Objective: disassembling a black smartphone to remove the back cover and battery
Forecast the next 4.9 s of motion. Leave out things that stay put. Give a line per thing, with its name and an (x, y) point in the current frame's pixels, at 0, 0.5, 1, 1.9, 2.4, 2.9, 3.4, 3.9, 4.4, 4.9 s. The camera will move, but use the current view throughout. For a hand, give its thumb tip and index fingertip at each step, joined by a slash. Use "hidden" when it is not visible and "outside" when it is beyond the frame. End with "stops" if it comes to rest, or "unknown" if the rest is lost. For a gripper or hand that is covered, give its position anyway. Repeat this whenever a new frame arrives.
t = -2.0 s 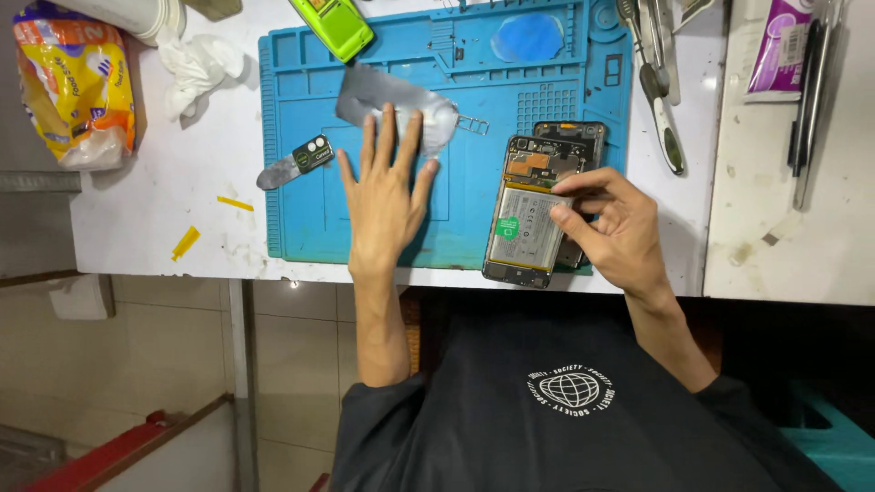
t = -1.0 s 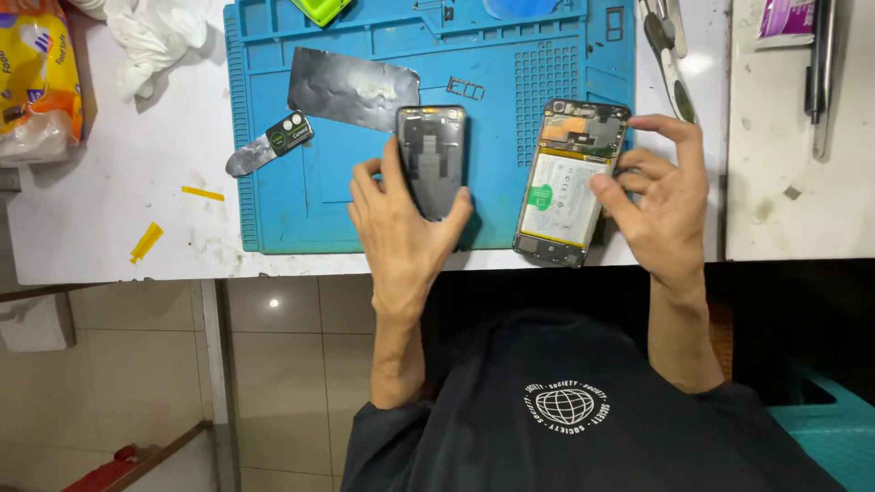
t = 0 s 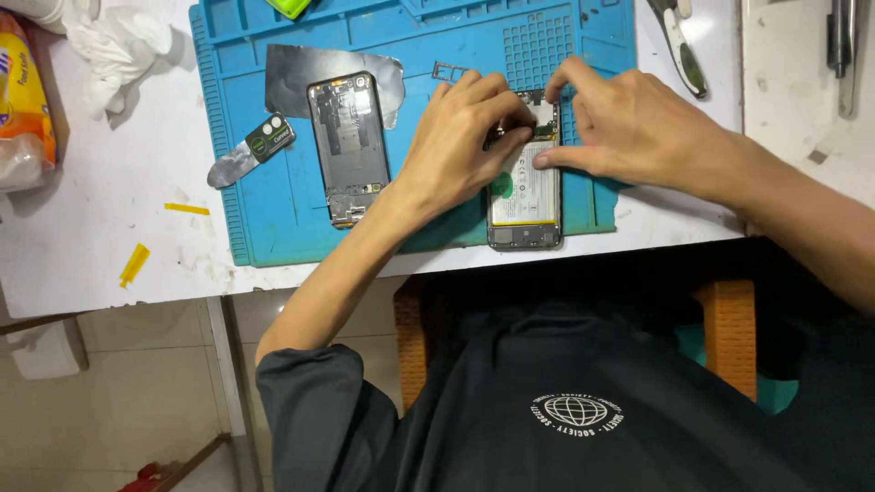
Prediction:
left hand: (531, 132)/(523, 130) (523, 141)/(524, 132) (522, 144)/(523, 133) (517, 153)/(528, 144) (515, 153)/(529, 139) (533, 169)/(544, 153) (507, 157)/(495, 161) (527, 220)/(504, 97) (523, 219)/(495, 98) (520, 216)/(495, 97)
right hand: (540, 164)/(554, 99) (542, 173)/(545, 124) (538, 158)/(537, 125) (535, 158)/(534, 124) (540, 158)/(539, 117) (536, 160)/(527, 127) (536, 133)/(531, 128) (533, 123)/(536, 119) (535, 130)/(535, 118) (535, 132)/(524, 98)

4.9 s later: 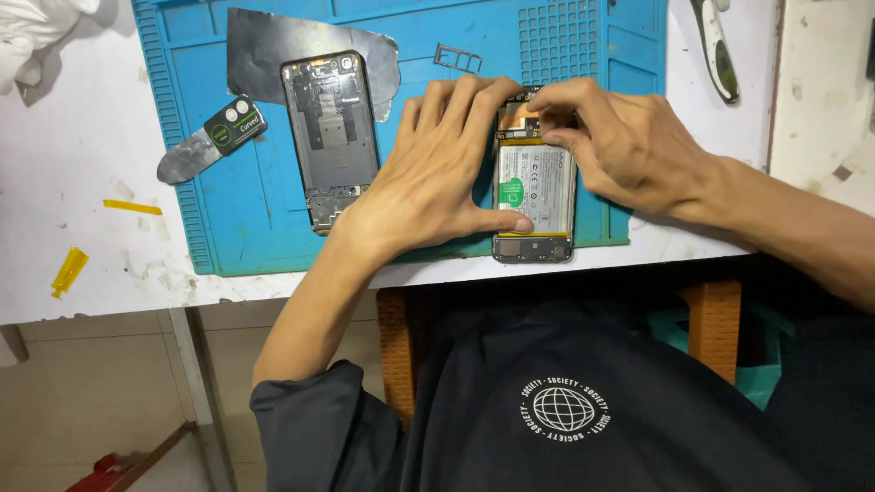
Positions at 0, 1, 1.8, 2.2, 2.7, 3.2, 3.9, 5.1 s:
left hand: (534, 231)/(515, 94) (531, 232)/(520, 82) (532, 231)/(526, 80) stops
right hand: (552, 134)/(545, 96) (578, 120)/(589, 80) (569, 126)/(570, 125) (587, 115)/(596, 112) (572, 150)/(574, 117) (578, 153)/(559, 87) (575, 157)/(575, 64) (567, 154)/(557, 65)

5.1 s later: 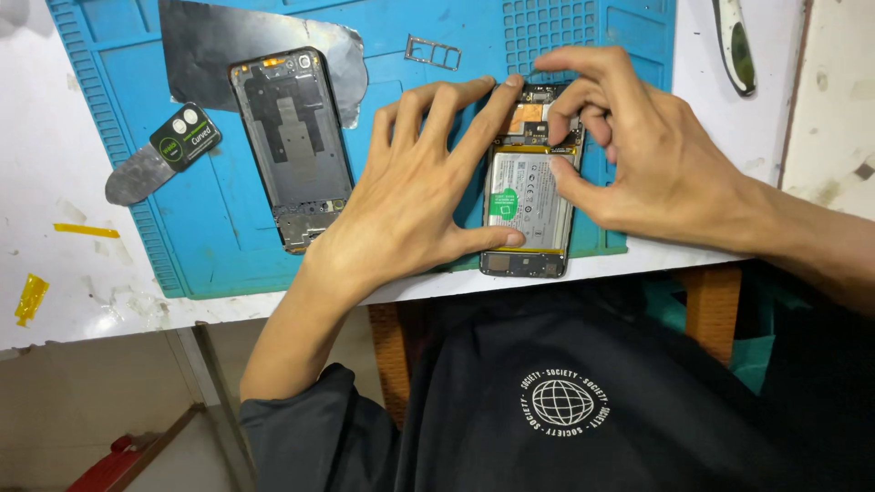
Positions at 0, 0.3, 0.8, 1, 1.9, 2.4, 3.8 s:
left hand: (527, 247)/(515, 81) (526, 244)/(512, 82) (526, 246)/(514, 84) (523, 244)/(508, 87) (522, 247)/(505, 89) (520, 246)/(500, 98) (531, 244)/(520, 95)
right hand: (558, 164)/(545, 65) (555, 165)/(547, 73) (552, 145)/(514, 47) (553, 140)/(509, 69) (551, 145)/(514, 69) (554, 137)/(516, 86) (548, 151)/(531, 90)

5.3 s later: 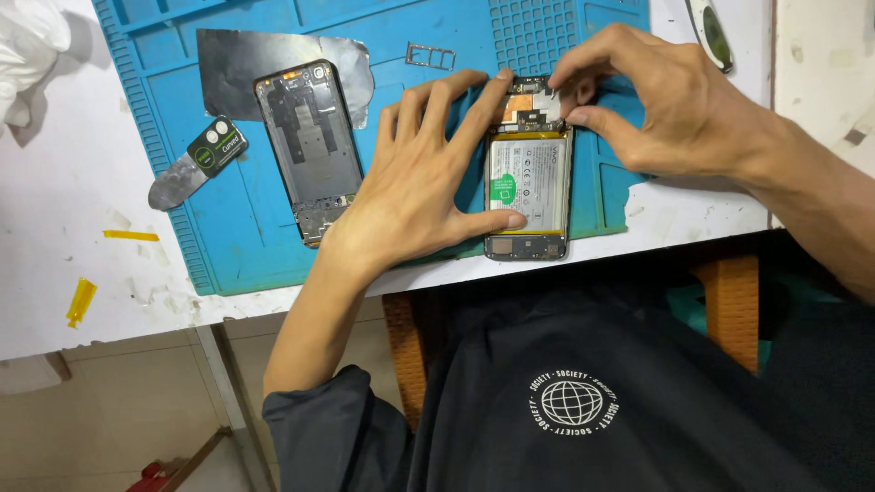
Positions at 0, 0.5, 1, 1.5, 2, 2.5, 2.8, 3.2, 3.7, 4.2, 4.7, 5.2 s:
right hand: (569, 118)/(562, 72) (584, 118)/(574, 71) (609, 107)/(603, 51) (577, 131)/(559, 104) (573, 129)/(566, 110) (576, 136)/(577, 123) (591, 139)/(581, 104) (593, 134)/(585, 108) (581, 131)/(582, 112) (584, 118)/(586, 102) (598, 83)/(601, 78) (607, 52)/(619, 56)

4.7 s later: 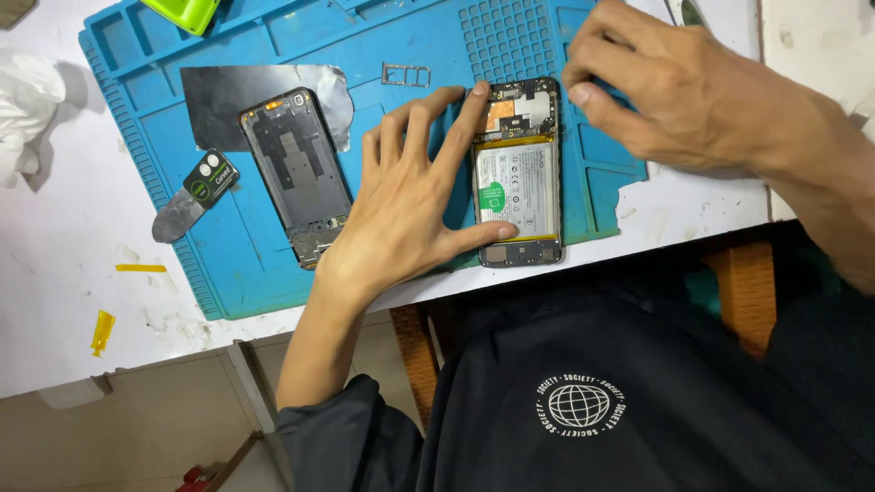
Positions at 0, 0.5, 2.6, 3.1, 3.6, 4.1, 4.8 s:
left hand: (521, 230)/(480, 88) (520, 229)/(480, 89) (517, 232)/(479, 92) (521, 218)/(468, 94) (515, 222)/(466, 97) (501, 227)/(441, 209) (484, 182)/(468, 195)
right hand: (571, 92)/(575, 85) (576, 61)/(589, 63) outside/(734, 8) (582, 98)/(600, 34) (558, 138)/(544, 124) (517, 214)/(492, 164) (563, 227)/(533, 71)

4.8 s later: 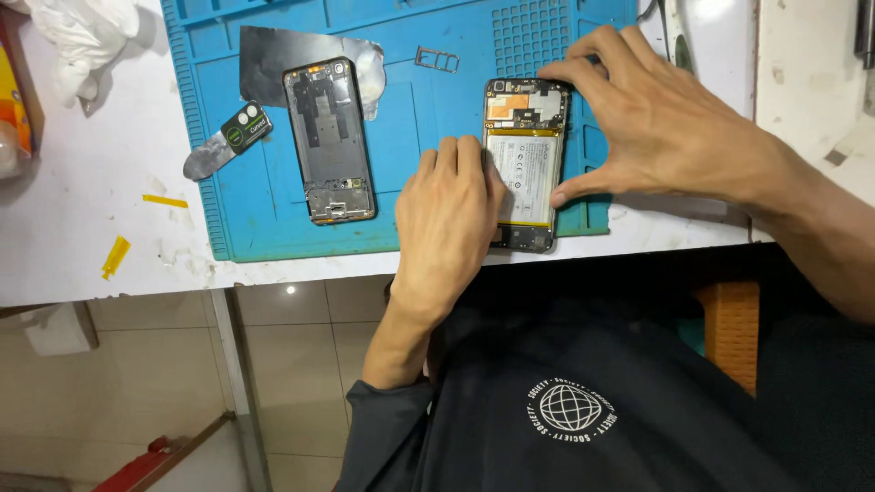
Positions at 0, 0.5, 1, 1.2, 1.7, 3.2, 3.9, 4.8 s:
silver phone battery with green tab: (522, 179) (517, 176) (503, 168) (425, 158) (402, 156) stops
left hand: (490, 162)/(474, 171) (476, 163)/(469, 178) (451, 159)/(453, 171) (377, 152)/(389, 168) (370, 149)/(356, 142) (506, 194)/(486, 178) stops
right hand: (556, 213)/(547, 67) (543, 238)/(514, 72) (545, 238)/(517, 68) (543, 234)/(527, 66) (540, 201)/(536, 70) (553, 125)/(543, 92) (557, 127)/(534, 102) (552, 123)/(562, 120)

